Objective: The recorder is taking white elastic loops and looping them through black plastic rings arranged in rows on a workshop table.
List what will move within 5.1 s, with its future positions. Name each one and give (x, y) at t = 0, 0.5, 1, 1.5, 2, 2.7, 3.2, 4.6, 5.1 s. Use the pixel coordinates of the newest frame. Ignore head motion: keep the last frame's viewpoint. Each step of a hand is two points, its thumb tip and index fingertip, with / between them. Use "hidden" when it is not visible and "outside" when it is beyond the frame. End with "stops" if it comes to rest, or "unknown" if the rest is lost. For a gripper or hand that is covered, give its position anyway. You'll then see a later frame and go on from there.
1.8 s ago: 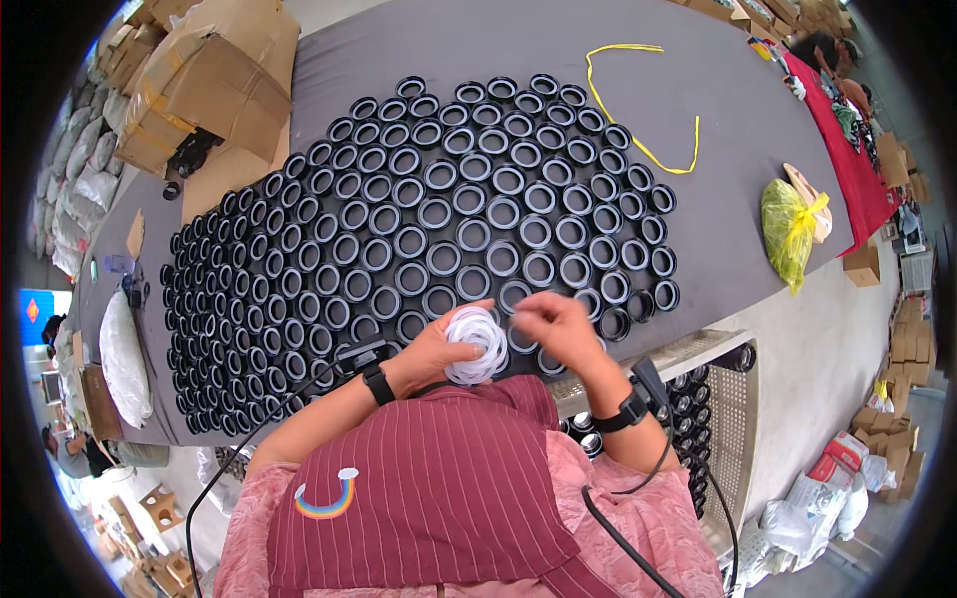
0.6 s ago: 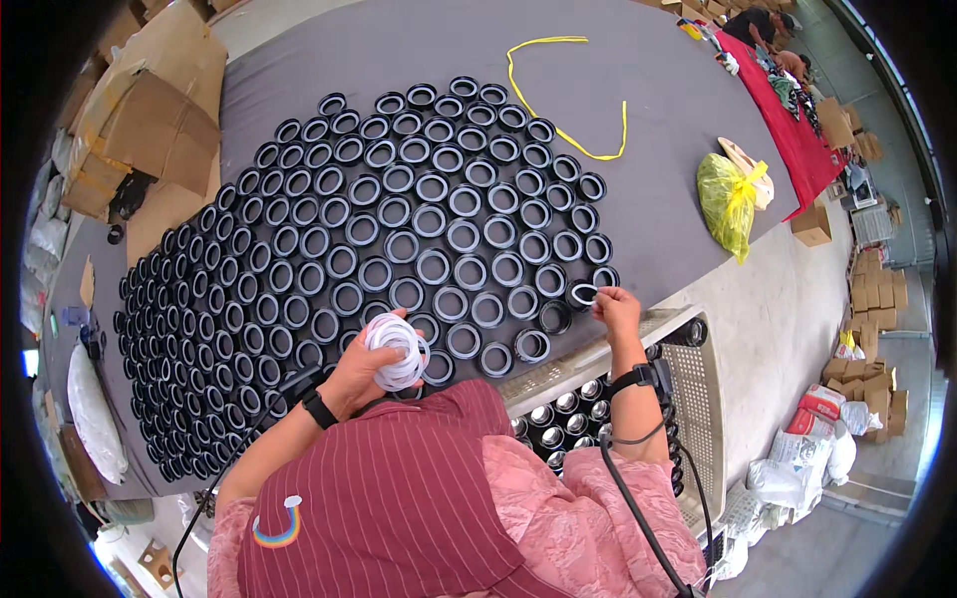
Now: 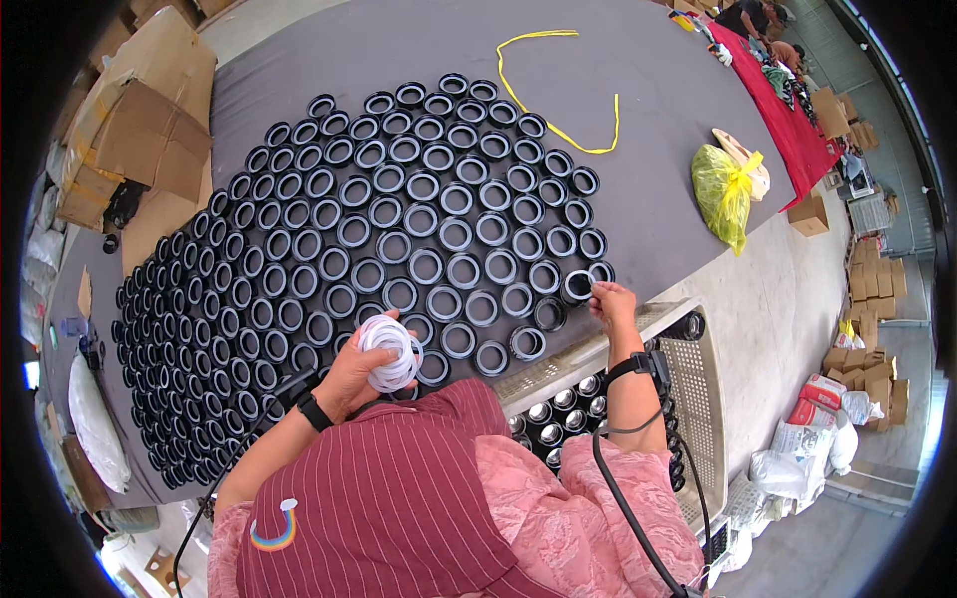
bundle of white rings: (389, 353) (389, 352) (389, 351) (393, 350) (396, 355) (398, 356) (380, 347) (254, 364) (269, 432)
white elastic ring: hidden hidden hidden hidden hidden (441, 332) (573, 292) hidden hidden
left hand: (396, 351)/(395, 312) (394, 353)/(394, 312) (396, 353)/(395, 311) (397, 349)/(399, 312) (405, 357)/(406, 315) (405, 357)/(407, 318) (387, 347)/(388, 309) (248, 360)/(239, 333) (262, 432)/(252, 405)
right hand: (593, 286)/(594, 285) (590, 291)/(592, 293) (591, 290)/(592, 291) (580, 283)/(585, 283) (422, 331)/(426, 331) (462, 317)/(461, 321) (585, 300)/(587, 296) (568, 304)/(571, 301) (539, 304)/(550, 297)

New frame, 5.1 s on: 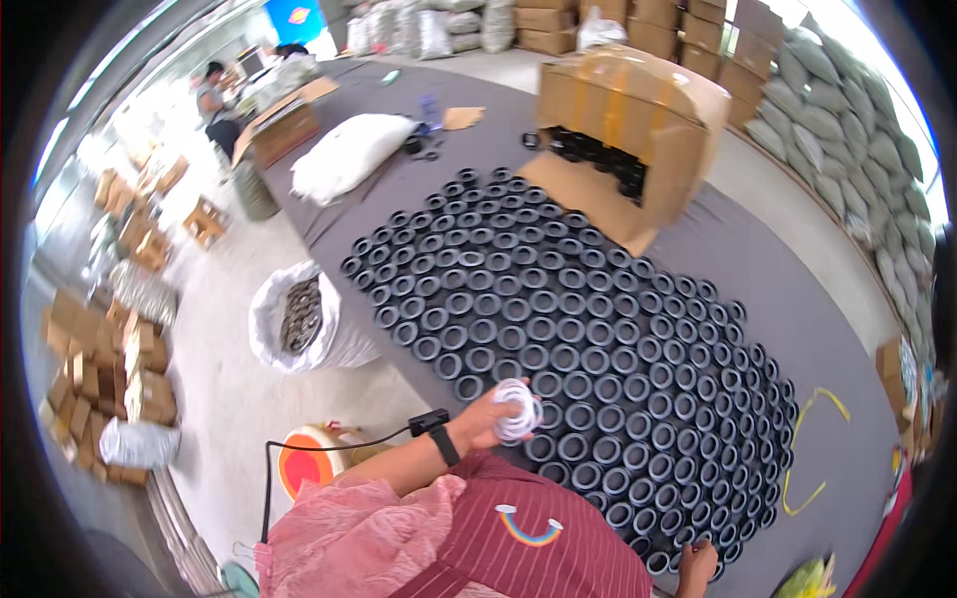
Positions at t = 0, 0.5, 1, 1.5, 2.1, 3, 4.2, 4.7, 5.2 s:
bundle of white rings: (516, 410) (403, 412) (353, 362) (315, 230) hidden hidden (313, 184) stops
stool with round orange cushion: (316, 460) (316, 460) (316, 460) (316, 460) (315, 460) (315, 460) (351, 346) (338, 334) hidden
left hand: (519, 407)/(526, 383) (411, 411)/(413, 392) (356, 356)/(352, 348) (319, 226)/(314, 222) (338, 182)/(332, 185) (356, 458)/(355, 453) (356, 372)/(357, 371) (356, 353)/(358, 353) (322, 314)/(320, 317)
right hand: (688, 547)/(694, 550) (572, 500)/(584, 493) (541, 461)/(553, 454) (473, 376)/(486, 374) (426, 349)/(438, 350) (477, 446)/(485, 446) (448, 361)/(458, 368) (443, 371)/(453, 381) (413, 403)/(424, 416)

